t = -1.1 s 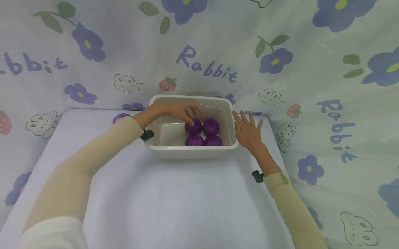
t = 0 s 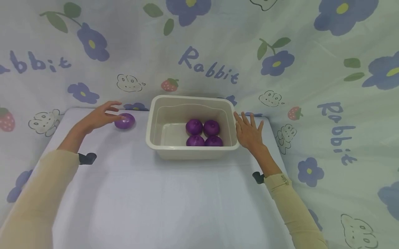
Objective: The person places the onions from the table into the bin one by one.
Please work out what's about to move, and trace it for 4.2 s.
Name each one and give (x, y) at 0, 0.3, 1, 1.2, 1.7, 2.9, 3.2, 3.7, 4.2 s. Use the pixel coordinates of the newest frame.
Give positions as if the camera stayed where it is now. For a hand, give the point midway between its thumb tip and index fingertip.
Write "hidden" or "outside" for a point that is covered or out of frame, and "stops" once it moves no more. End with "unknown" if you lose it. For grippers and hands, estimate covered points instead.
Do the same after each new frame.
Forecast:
purple onion: (125, 121) (125, 121) (125, 121) (124, 121) (126, 118) (152, 93) (163, 97) (175, 109) (177, 118)
left hand: (114, 110) (108, 116) (111, 117) (113, 116) (117, 113) (141, 90) (153, 94) (165, 107) (168, 115)

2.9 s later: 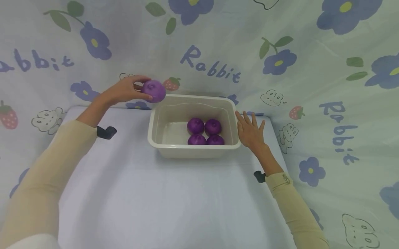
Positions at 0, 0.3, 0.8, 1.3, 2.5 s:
purple onion: (154, 91) (165, 96) (177, 108) (179, 116) (178, 124)
left hand: (143, 89) (155, 93) (167, 105) (170, 114) (167, 123)

